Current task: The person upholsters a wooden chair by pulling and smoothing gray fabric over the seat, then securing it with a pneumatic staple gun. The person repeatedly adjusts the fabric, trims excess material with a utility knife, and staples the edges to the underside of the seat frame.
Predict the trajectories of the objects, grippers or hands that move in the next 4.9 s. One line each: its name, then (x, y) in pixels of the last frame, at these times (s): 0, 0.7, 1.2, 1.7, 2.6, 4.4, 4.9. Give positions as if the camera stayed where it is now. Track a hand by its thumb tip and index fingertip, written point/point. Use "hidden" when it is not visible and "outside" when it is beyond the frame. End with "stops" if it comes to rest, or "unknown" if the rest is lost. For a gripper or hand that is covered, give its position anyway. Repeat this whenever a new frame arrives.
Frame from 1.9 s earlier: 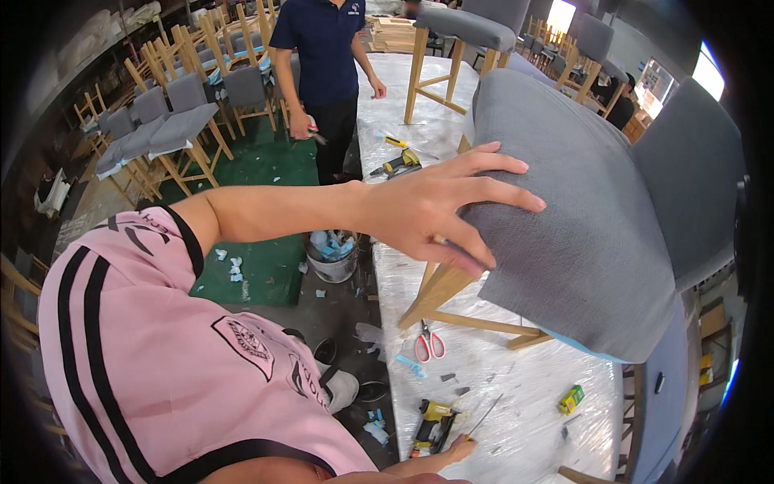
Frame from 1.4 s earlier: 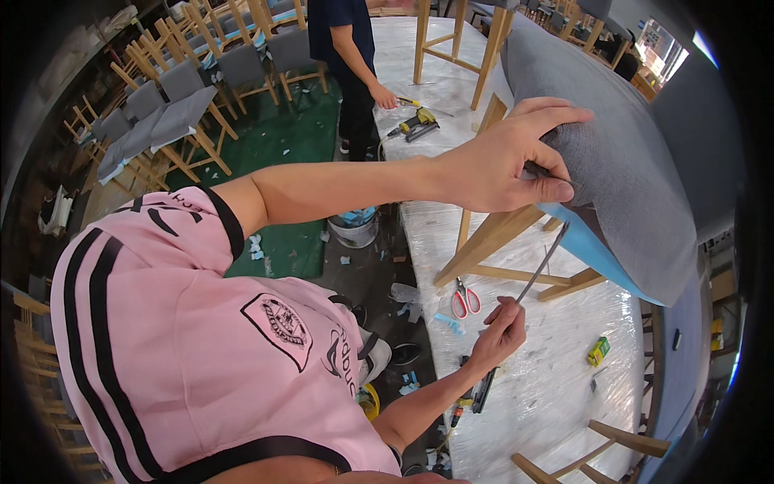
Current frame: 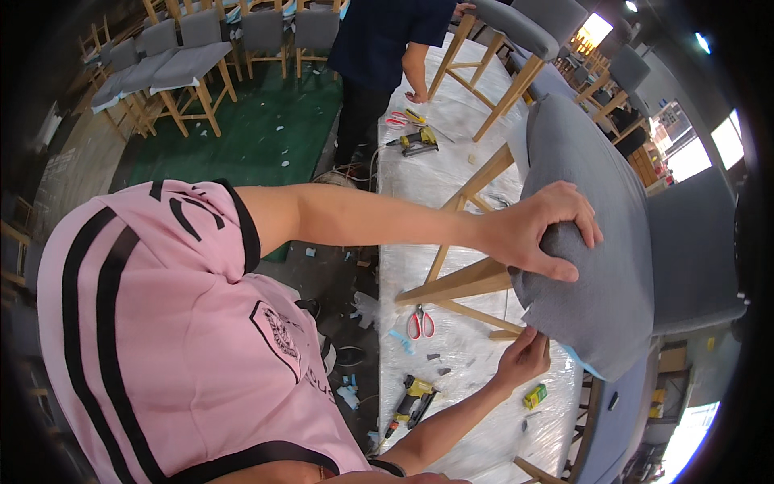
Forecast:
yellow-handled screwdriver: (532, 341) (509, 346) (466, 383) stops
gray seat cover fabric: (587, 242) (587, 236) (603, 257) (591, 242) (587, 233) (591, 231) (589, 225)
left hand: (566, 279)/(587, 246) (561, 281)/(584, 255) (540, 264)/(570, 242) (552, 272)/(593, 203) (529, 290)/(524, 213) (520, 248)/(519, 256) (529, 244)/(506, 272)
right hand: (535, 323)/(530, 327) (505, 344)/(493, 351) (518, 374)/(518, 370) (621, 364)/(617, 371) (618, 336)/(632, 338) (621, 343)/(628, 339) (618, 341)/(625, 338)

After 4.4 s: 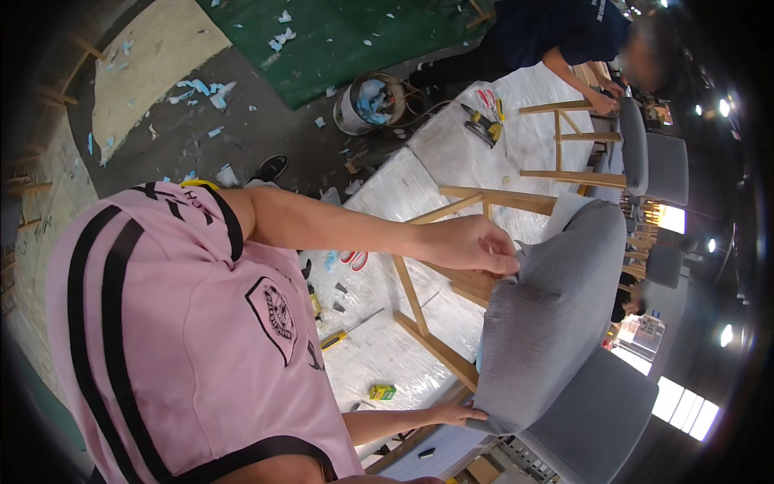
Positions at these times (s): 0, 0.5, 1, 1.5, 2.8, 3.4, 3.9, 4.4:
gray seat cover fabric: (550, 317) (554, 312) (550, 329) (550, 327) (549, 318) (545, 327) (543, 317) (576, 325)
left hand: (513, 274)/(501, 278) (522, 278)/(485, 279) (536, 317)/(588, 283) (497, 342)/(565, 351) (523, 262)/(482, 269) (515, 310)/(587, 296) (493, 386)/(540, 403) (561, 347)/(583, 373)
right hand: (488, 414)/(492, 416) (487, 410)/(490, 413) (486, 406)/(489, 410) (477, 399)/(485, 404) (484, 405)/(489, 412) (486, 404)/(491, 411) (473, 403)/(482, 410) (547, 382)/(553, 382)

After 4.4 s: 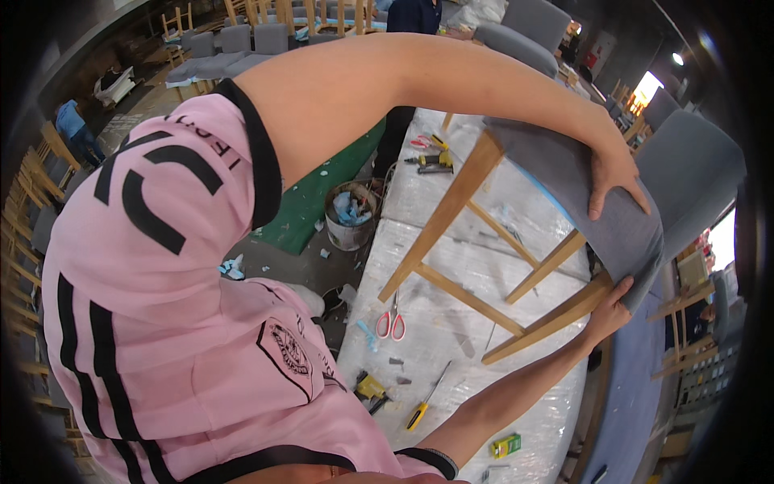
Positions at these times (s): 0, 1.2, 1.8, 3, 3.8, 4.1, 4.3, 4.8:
yellow and black pneumatic staple gun: (371, 392) (365, 398) (417, 399) (492, 345) (358, 398) (348, 357) stops
gray seat cover fabric: (587, 194) (600, 167) (585, 152) (573, 184) (527, 202) (530, 182) (522, 169) (523, 167)
left hand: (595, 224)/(647, 222) (590, 208)/(642, 212) (595, 214)/(644, 218) (593, 241)/(631, 257) (386, 362)/(392, 368) (430, 198)/(425, 226) (433, 214)/(415, 235) (438, 222)/(419, 243)
right hand: (633, 278)/(644, 276) (376, 390)/(371, 383) (438, 388)/(448, 374) (468, 329)/(501, 335) (376, 372)/(364, 378) (443, 284)/(433, 277) (457, 258)/(430, 261) (451, 248)/(417, 255)

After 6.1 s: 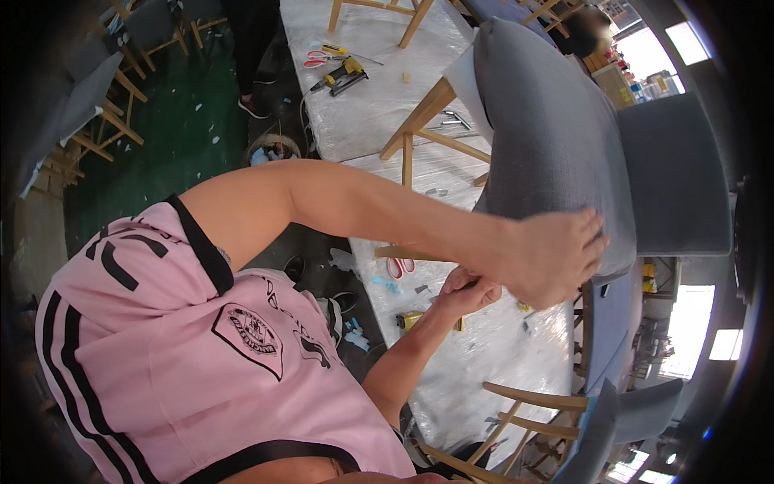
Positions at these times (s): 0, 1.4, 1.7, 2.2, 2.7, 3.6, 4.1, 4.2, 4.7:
gray seat cover fabric: (556, 151) (555, 167) (554, 174) (562, 171) (555, 144) (571, 169) (584, 206) (586, 201) (577, 187)
left hand: (567, 295)/(596, 259) (505, 278)/(499, 178) (494, 259)/(496, 177) (578, 179)/(584, 149) (539, 300)/(556, 277) (549, 272)/(575, 259) (510, 275)/(521, 273) (509, 274)/(517, 272) (534, 266)/(545, 272)
right hand: (499, 276)/(471, 272) (606, 249)/(605, 220) (590, 265)/(594, 226) (577, 277)/(592, 238) (666, 287)/(670, 252) (493, 261)/(493, 258) (470, 276)/(475, 267) (501, 280)/(510, 269) (605, 279)/(612, 267)

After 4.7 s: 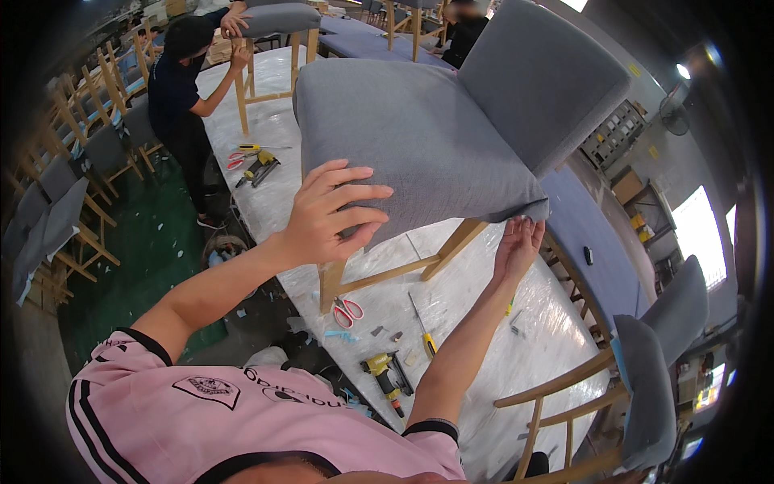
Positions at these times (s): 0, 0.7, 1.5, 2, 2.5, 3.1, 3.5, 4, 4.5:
yellow-handled screwdriver: (424, 330) (424, 330) (424, 330) (424, 330) (421, 334) (451, 315) stops
gray seat cover fabric: (411, 145) (364, 156) (398, 189) (439, 210) (408, 181) stops
left hand: (370, 223)/(377, 222) (355, 255)/(328, 205) (359, 237)/(353, 235) (337, 242)/(335, 236) (349, 248)/(347, 241) (383, 320)/(383, 285) unknown
right hand: (525, 219)/(532, 206) (466, 316)/(474, 316) (365, 262)/(369, 246) (371, 256)/(377, 262) (413, 338)/(426, 340) (572, 280)/(601, 266) (568, 283)/(592, 279) (627, 349)/(644, 346) (648, 362)/(659, 362)

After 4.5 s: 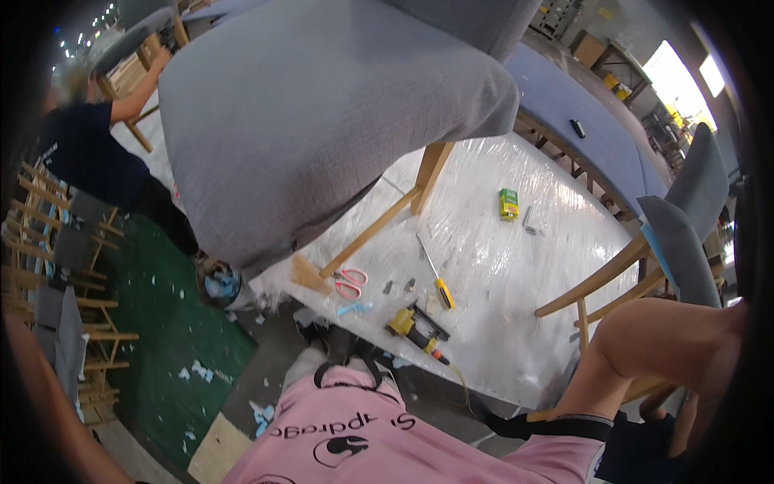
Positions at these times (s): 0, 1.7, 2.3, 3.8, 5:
yellow-handled screwdriver: (437, 276) (362, 297) (334, 259) (348, 249) (318, 264)
gray seat cover fabric: (321, 121) (343, 211) (307, 166) (256, 141) (279, 140)
left hand: (161, 409)/(166, 324) (271, 270)/(257, 259) (256, 237)/(231, 179) (284, 213)/(247, 169) (277, 210)/(252, 169)
right hand: (688, 256)/(698, 253) (376, 283)/(375, 280) (350, 245)/(349, 242) (367, 248)/(390, 252) (345, 271)/(356, 275)

